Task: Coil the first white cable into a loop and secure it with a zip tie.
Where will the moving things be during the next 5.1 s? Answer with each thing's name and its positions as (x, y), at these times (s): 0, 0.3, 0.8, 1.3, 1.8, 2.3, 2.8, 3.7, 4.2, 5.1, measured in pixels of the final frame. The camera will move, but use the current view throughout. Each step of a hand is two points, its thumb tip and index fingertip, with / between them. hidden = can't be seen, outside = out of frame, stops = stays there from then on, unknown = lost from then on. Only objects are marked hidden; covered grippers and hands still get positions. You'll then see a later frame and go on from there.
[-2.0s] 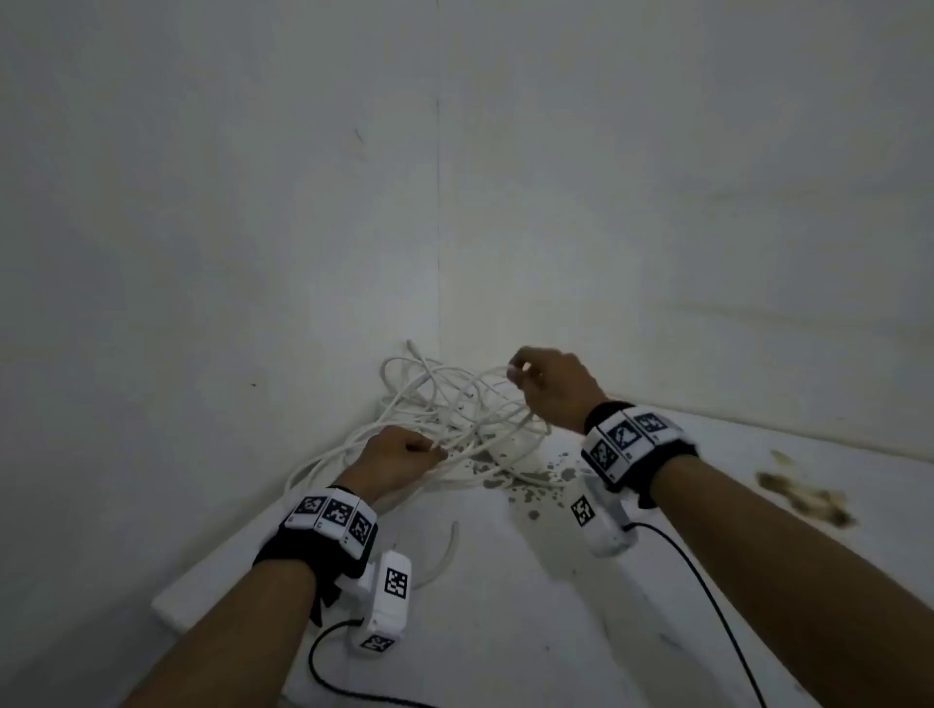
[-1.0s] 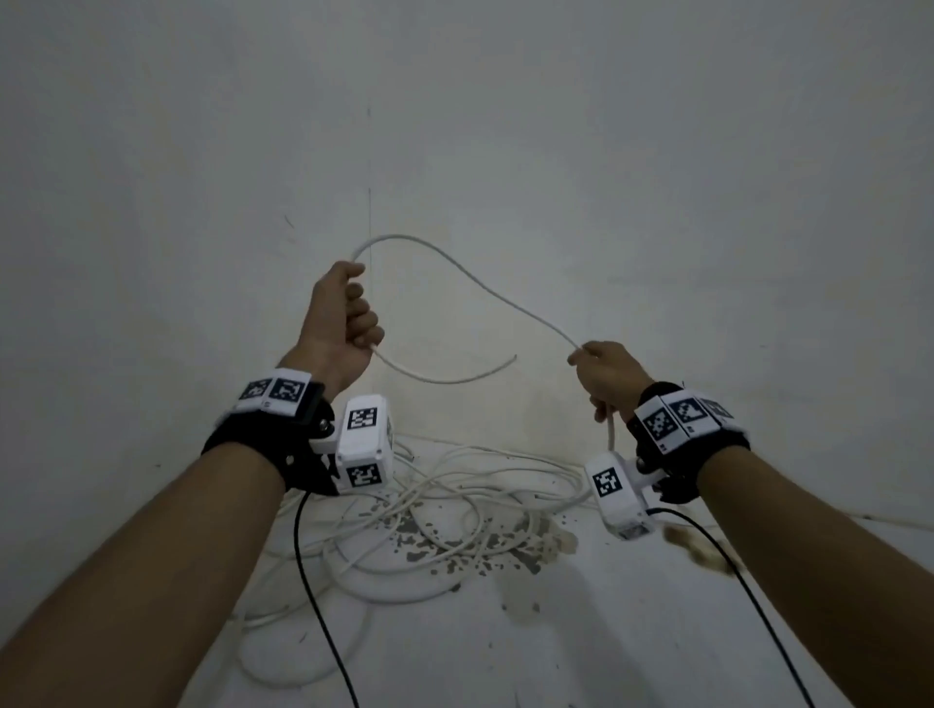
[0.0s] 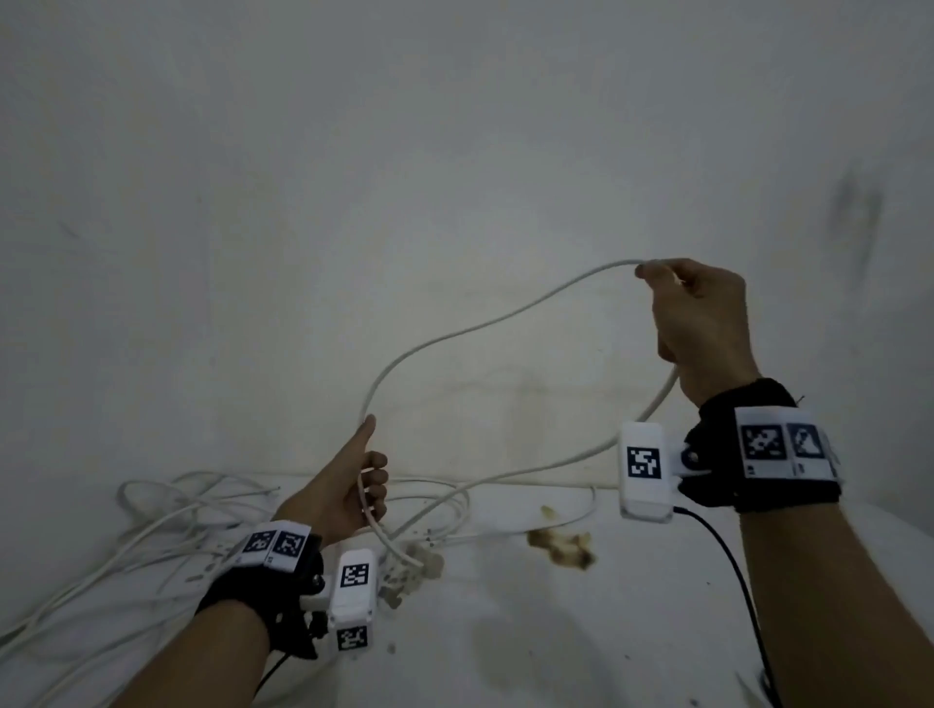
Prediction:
white cable: (504, 317) (464, 385) (469, 527) (494, 471) (540, 421) (512, 460) (499, 478) (484, 488) (467, 461) (419, 464)
left hand: (384, 420)/(370, 463) (377, 429)/(377, 435) (391, 406)/(403, 406) (501, 445)/(508, 490) (522, 425)/(494, 473) (452, 406)/(438, 454) (433, 392)/(434, 450) (442, 440)/(406, 474) (392, 403)/(409, 437) (349, 399)/(349, 439)
right hand: (657, 264)/(637, 273) (571, 421)/(580, 423) (518, 530)/(548, 541) (493, 473)/(512, 464) (546, 404)/(581, 407) (568, 433)/(547, 441) (515, 450)/(522, 439) (552, 428)/(589, 437) (579, 402)/(549, 424) (568, 427)/(593, 410)

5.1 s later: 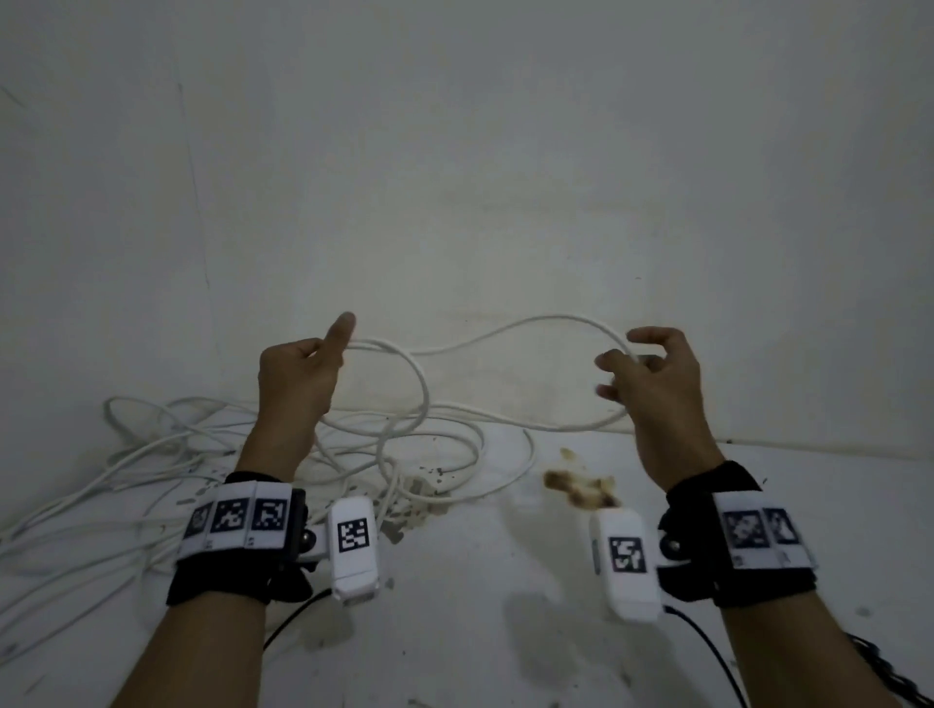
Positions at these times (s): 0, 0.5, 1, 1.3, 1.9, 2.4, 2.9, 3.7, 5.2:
white cable: (426, 387) (434, 367) (404, 341) (376, 330) (406, 367) (437, 372) (431, 373) (421, 400) (438, 368)
left hand: (345, 309)/(346, 356) (352, 284)/(359, 336) (307, 289)/(311, 335) (248, 264)/(252, 309) (403, 263)/(394, 310) (410, 308)/(424, 340) (396, 311)/(372, 352) (401, 323)/(410, 366) (375, 306)/(372, 338)
right hand: (605, 350)/(636, 332) (467, 368)/(432, 390) (648, 291)/(622, 306) (645, 309)/(650, 350) (451, 329)/(461, 295) (490, 314)/(470, 349) (506, 301)/(515, 341) (460, 337)/(449, 377) (496, 341)/(492, 378)

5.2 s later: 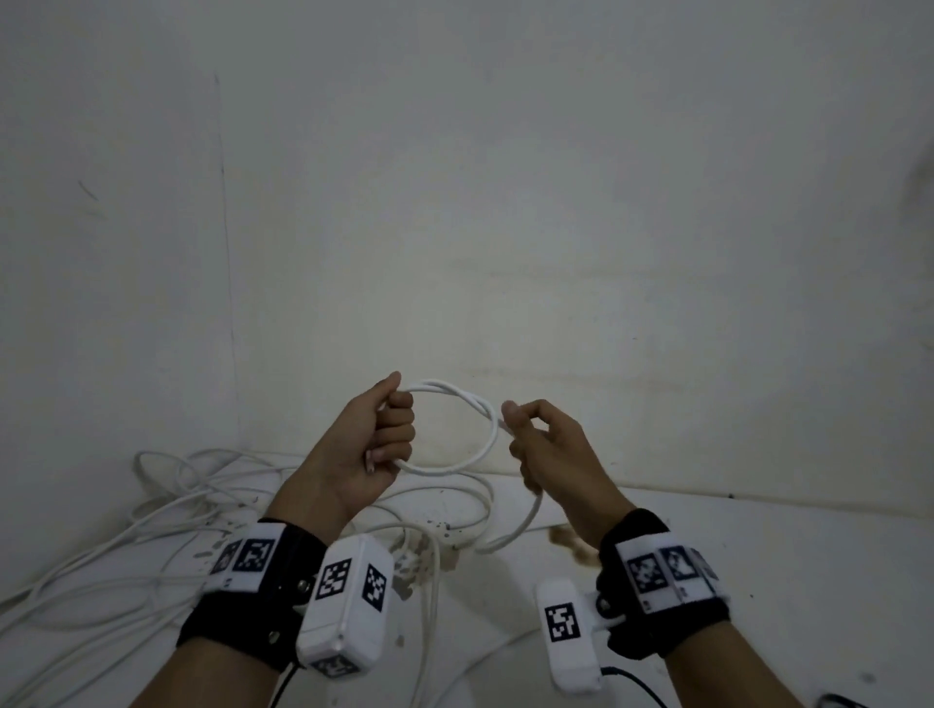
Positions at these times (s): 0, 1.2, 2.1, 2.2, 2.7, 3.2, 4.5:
white cable: (450, 431) (445, 437) (462, 490) (461, 486) (438, 459) (456, 470) (493, 463)
left hand: (393, 373)/(391, 403) (440, 406)/(458, 433) (456, 418)/(415, 456) (448, 415)/(408, 450) (400, 401)/(380, 440) (416, 413)/(401, 449) (453, 409)/(443, 454)
right hand: (503, 407)/(499, 439) (449, 505)/(424, 445) (491, 450)/(517, 487) (496, 470)/(513, 499) (577, 601)/(582, 552) (570, 436)/(566, 448) (509, 455)/(508, 438)

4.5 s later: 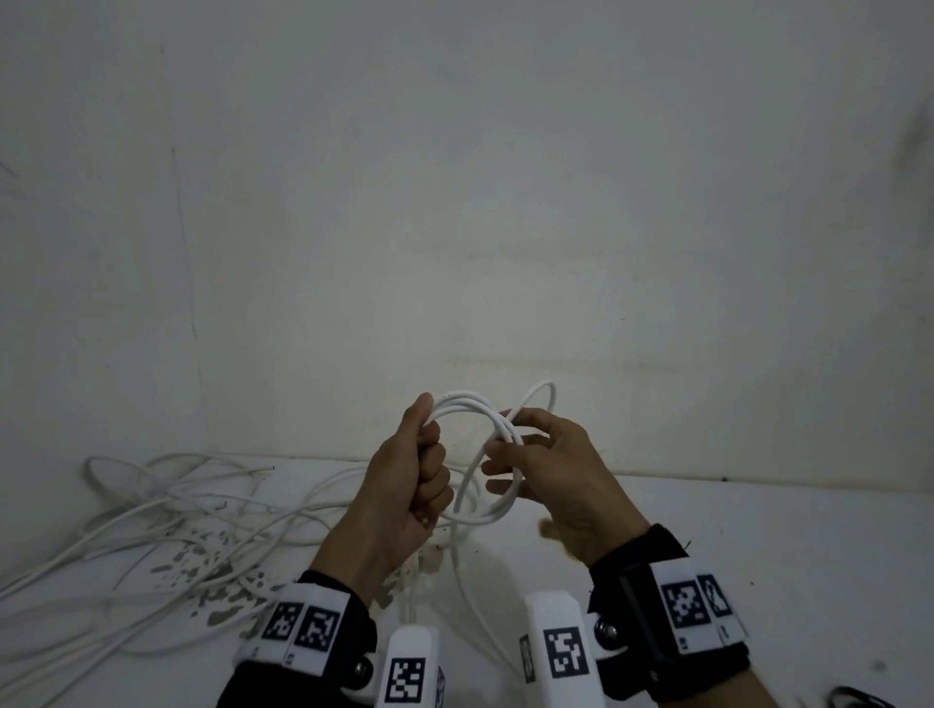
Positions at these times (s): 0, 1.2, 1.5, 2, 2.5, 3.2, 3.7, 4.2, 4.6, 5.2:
white cable: (474, 455) (452, 441) (453, 445) (344, 448) (410, 428) (394, 430) (374, 423) (389, 430) (421, 433) (452, 435)
left hand: (429, 398)/(419, 448) (428, 389)/(426, 449) (409, 389)/(400, 448) (261, 412)/(277, 449) (351, 365)/(352, 409) (338, 388)/(344, 415) (317, 394)/(315, 412) (334, 401)/(330, 419) (369, 404)/(363, 422) (419, 400)/(424, 432)
right hand: (492, 447)/(490, 428) (485, 440)/(500, 432) (512, 426)/(507, 437) (603, 418)/(594, 419) (442, 472)/(440, 456) (418, 577)/(417, 555) (464, 704)/(439, 679) outside (463, 467)/(446, 479) (443, 463)/(470, 487)

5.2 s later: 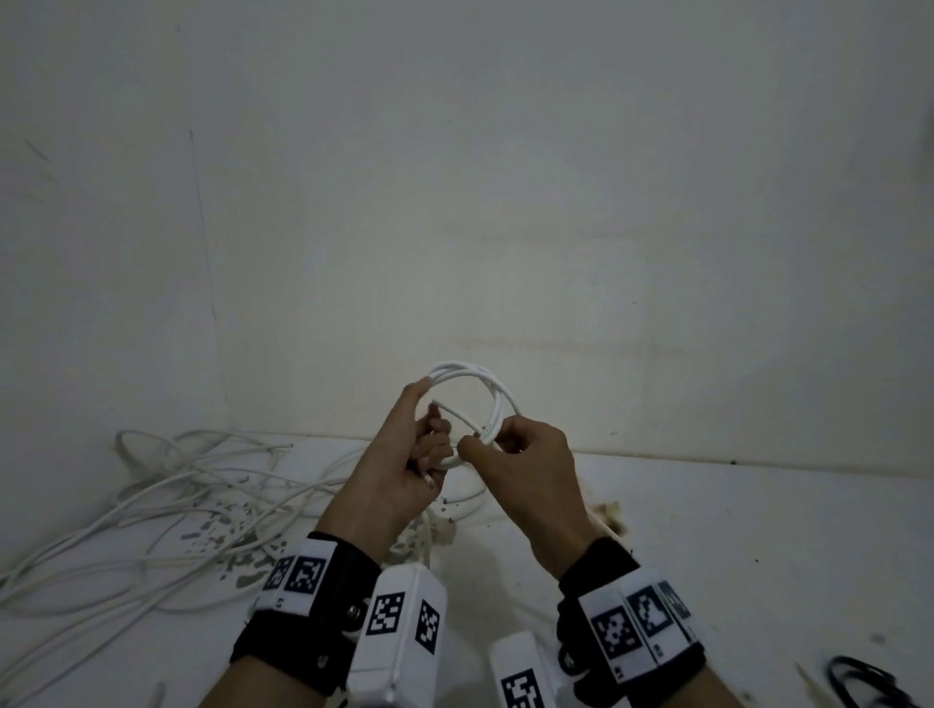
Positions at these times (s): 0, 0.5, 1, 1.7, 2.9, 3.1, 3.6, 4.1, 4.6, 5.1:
white cable: (467, 413) (455, 418) (408, 412) (369, 386) (468, 483) (469, 488) (444, 459) (471, 462) (518, 468) (509, 458)
left hand: (435, 379)/(440, 410) (418, 375)/(429, 390) (370, 358)/(387, 378) (314, 351)/(335, 366) (494, 392)/(474, 452) (487, 392)/(468, 453) (427, 391)/(389, 426) (444, 392)/(410, 439) (477, 401)/(459, 453) (464, 389)/(448, 443)
right hand: (458, 439)/(484, 462) (499, 423)/(503, 469) (514, 467)/(541, 496) (477, 435)/(482, 440) (478, 408)/(508, 410) (480, 401)/(509, 407) (540, 478)/(562, 492) (604, 366)/(634, 389) (558, 392)/(536, 434) (561, 378)/(543, 413)

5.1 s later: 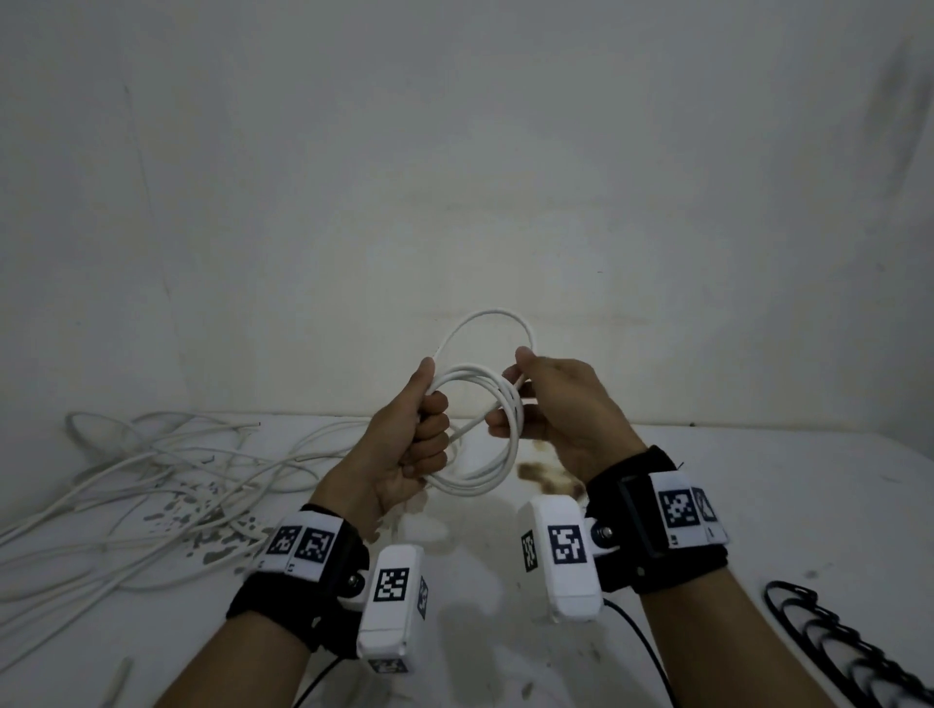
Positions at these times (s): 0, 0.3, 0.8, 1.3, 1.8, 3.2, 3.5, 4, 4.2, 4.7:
white cable: (474, 423) (439, 421) (457, 406) (461, 403) (423, 418) (384, 376) (418, 418) (447, 448) (461, 449) (449, 443)
left hand: (429, 358)/(413, 411) (413, 363)/(397, 414) (411, 338)/(396, 394) (409, 330)/(399, 386) (380, 352)/(355, 398) (325, 337)/(334, 366) (379, 343)/(393, 383) (439, 361)/(465, 418) (440, 348)/(463, 423) (431, 361)/(412, 415)
right hand: (524, 344)/(507, 379) (500, 330)/(503, 352) (450, 396)/(469, 388) (477, 388)/(485, 400) (552, 352)/(588, 376) (460, 407)/(500, 428) (417, 405)/(436, 448) (425, 380)/(476, 388) (456, 369)/(472, 340) (510, 370)/(522, 406)

